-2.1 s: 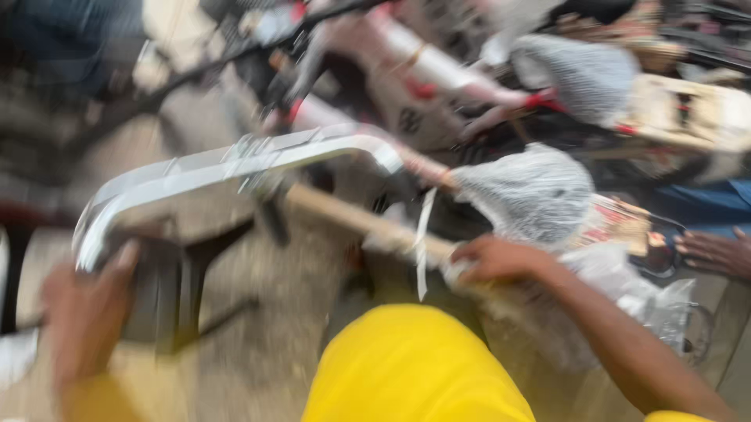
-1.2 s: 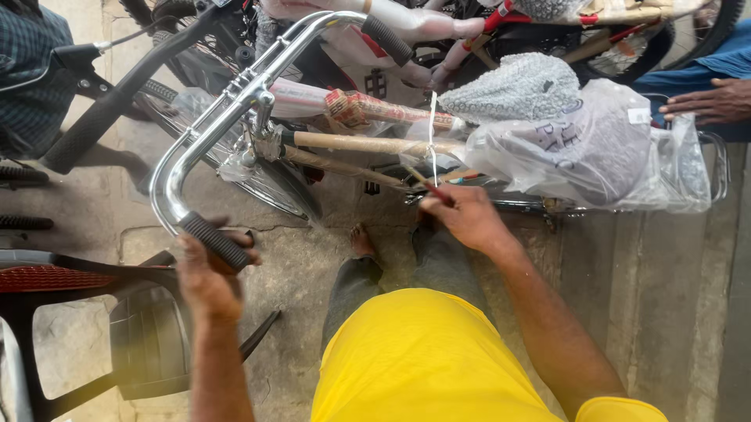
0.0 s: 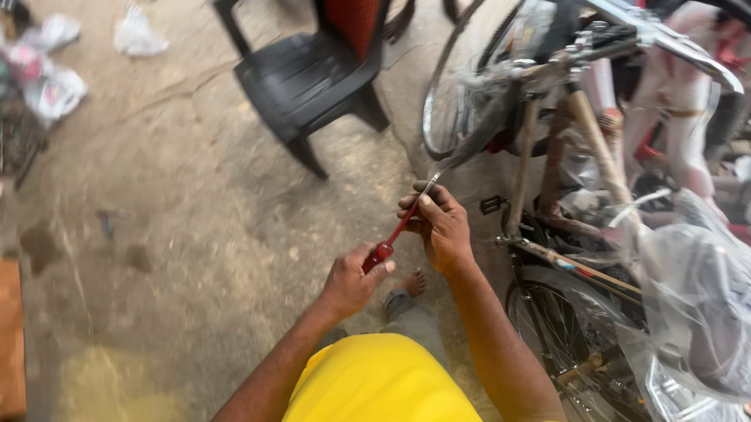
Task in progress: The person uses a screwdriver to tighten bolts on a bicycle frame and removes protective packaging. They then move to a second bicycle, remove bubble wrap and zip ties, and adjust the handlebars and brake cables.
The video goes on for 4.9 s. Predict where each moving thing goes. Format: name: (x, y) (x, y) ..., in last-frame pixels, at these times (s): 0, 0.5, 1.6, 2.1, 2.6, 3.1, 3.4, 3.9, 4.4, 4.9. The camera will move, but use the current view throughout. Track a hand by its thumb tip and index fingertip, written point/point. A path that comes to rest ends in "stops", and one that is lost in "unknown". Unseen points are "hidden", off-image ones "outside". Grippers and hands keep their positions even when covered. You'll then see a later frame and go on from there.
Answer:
red-handled screwdriver: (397, 230) (200, 332) outside outside outside outside outside outside outside outside
left hand: (392, 265)/(381, 253) (202, 345)/(217, 342) outside outside outside outside outside outside outside outside
right hand: (425, 198)/(418, 187) (193, 308)/(188, 297) outside outside outside outside outside outside outside outside

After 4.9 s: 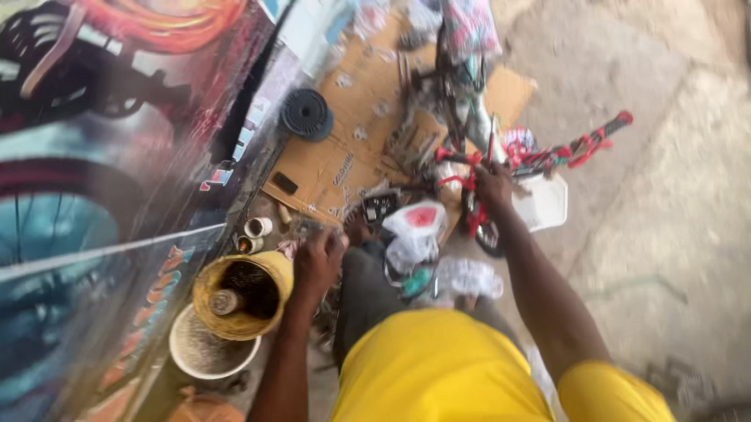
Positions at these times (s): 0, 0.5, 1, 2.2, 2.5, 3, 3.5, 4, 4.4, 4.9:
red-handled screwdriver: (488, 164) (462, 165) (437, 64) (335, 96) (374, 133) (398, 140) (417, 146) stops
bubble-wrapped teal child's bicycle: (475, 111) (467, 105) (487, 121) (487, 121) (487, 121) (487, 121) (487, 121) (466, 111) (477, 113) (476, 129)
left hand: (346, 239)/(338, 229) (255, 145)/(248, 137) (305, 117)/(301, 114) (286, 33)/(276, 23) (368, 50)/(368, 54) (455, 75)/(459, 69) (444, 79)/(445, 75) (459, 107)/(463, 103) (455, 111)/(462, 108) (475, 136)/(479, 134)
right hand: (474, 160)/(475, 164) (448, 169)/(457, 170) (423, 62)/(429, 58) (327, 100)/(331, 98) (373, 122)/(378, 126) (394, 150)/(397, 146) (425, 141)/(428, 138) (473, 141)/(480, 142) (478, 143)/(493, 136) (487, 183)/(492, 187)

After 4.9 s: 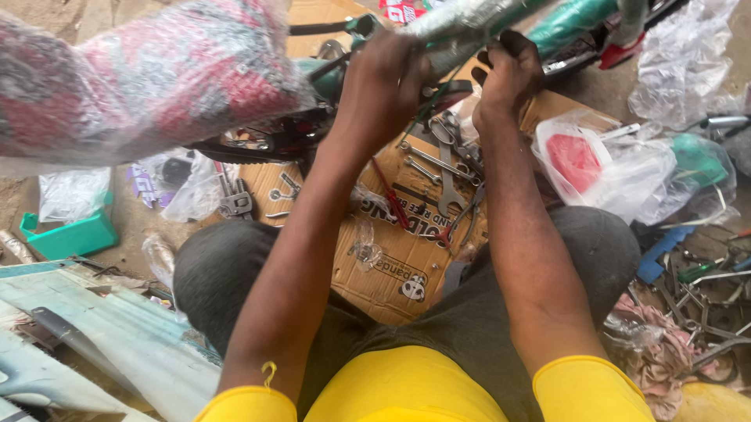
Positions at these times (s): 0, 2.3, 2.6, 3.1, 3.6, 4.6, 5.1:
bubble-wrapped teal child's bicycle: (411, 59) outside outside outside outside (441, 5) (443, 12)
green brake cable: (452, 80) outside outside outside (437, 1) (440, 11) (444, 18)
left hand: (421, 64)/(413, 55) outside outside outside outside outside outside
right hand: (495, 43)/(504, 31) outside outside outside outside (477, 3)/outside outside

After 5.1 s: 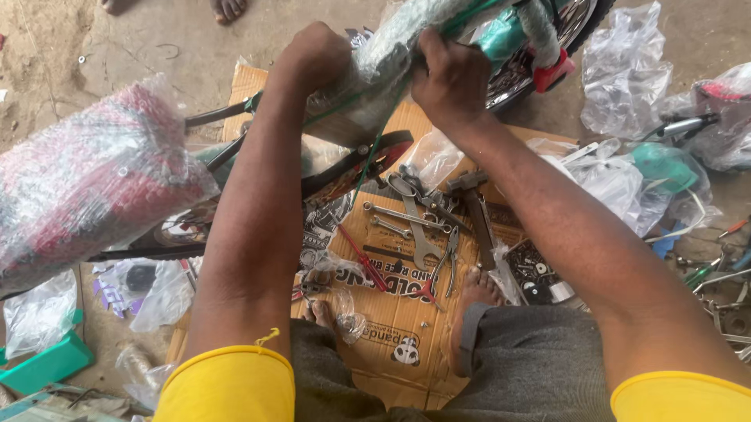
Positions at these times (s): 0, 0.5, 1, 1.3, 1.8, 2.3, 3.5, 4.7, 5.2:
bubble-wrapped teal child's bicycle: (358, 88) (354, 85) (358, 87) (359, 93) (364, 81) (361, 86) (375, 89) (352, 52) (360, 63)
green brake cable: (364, 89) (354, 68) (346, 24) (350, 20) (339, 102) (350, 98) (429, 48) (371, 47) (344, 85)
left hand: (339, 47)/(337, 53) (324, 21)/(321, 15) outside/(332, 3) outside (315, 51)/(335, 47) (344, 58)/(354, 57) (407, 67)/(379, 52) outside/(353, 16) (336, 46)/(332, 52)
right hand: (414, 59)/(423, 54) (396, 17)/outside (396, 22)/(416, 16) (398, 34)/(414, 21) (398, 44)/outside (403, 65)/(415, 7) (435, 48)/(427, 51) (410, 23)/(418, 11) (417, 21)/outside

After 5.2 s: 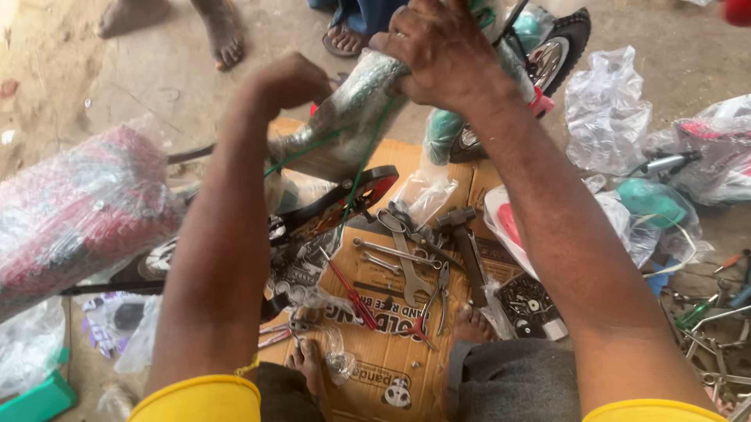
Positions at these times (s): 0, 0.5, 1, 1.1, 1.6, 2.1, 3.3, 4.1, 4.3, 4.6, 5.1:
bubble-wrapped teal child's bicycle: (346, 120) (338, 137) (352, 142) (354, 143) (357, 148) (361, 148) (352, 137) stops
green brake cable: (334, 135) (328, 145) (364, 144) (366, 144) (376, 143) (393, 142) (385, 136) stops
left hand: (326, 100)/(323, 105) (334, 104)/(338, 106) (358, 71)/(349, 100) (364, 74)/(352, 102) (382, 86)/(365, 111) (409, 128)/(370, 118) (398, 122)/(372, 107) (397, 128)/(374, 109) stops
right hand: (399, 81)/(380, 44) (387, 80)/(380, 63) (407, 111)/(396, 68) (417, 95)/(399, 65) (411, 99)/(398, 70) (414, 96)/(400, 71) (408, 92)/(395, 66) (398, 100)/(397, 67) (401, 100)/(395, 66) (400, 103)/(397, 66) (408, 99)/(398, 67)

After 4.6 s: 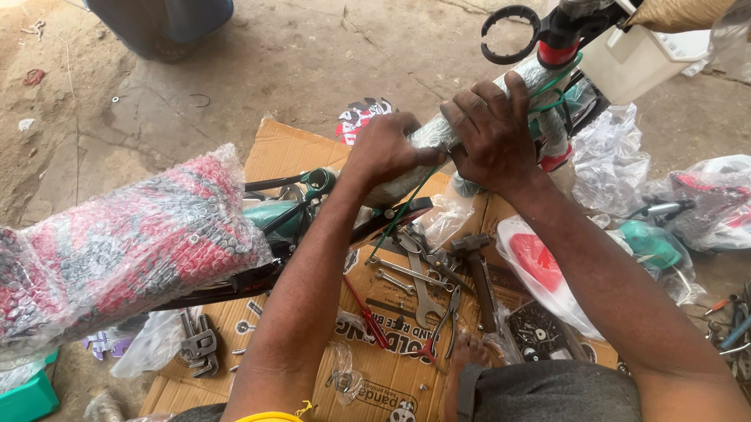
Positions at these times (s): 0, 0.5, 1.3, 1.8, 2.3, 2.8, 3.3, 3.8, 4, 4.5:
green brake cable: (428, 166) (426, 166) (429, 165) (429, 163) (438, 149) (427, 152) stops
left hand: (439, 158)/(413, 139) (439, 160)/(414, 142) (437, 160)/(415, 139) (437, 160)/(416, 139) (433, 140)/(415, 142) (428, 141)/(415, 135) (421, 112)/(409, 136) (378, 145)/(376, 146) (390, 135)/(385, 140) (392, 139)/(395, 147)
right hand: (445, 137)/(448, 105) (452, 134)/(448, 105) (445, 135)/(448, 105) (443, 136)/(446, 104) (463, 155)/(469, 142) (447, 168)/(450, 139) (457, 154)/(458, 146) (451, 160)/(455, 152) (501, 127)/(504, 121) (491, 111)/(462, 120)

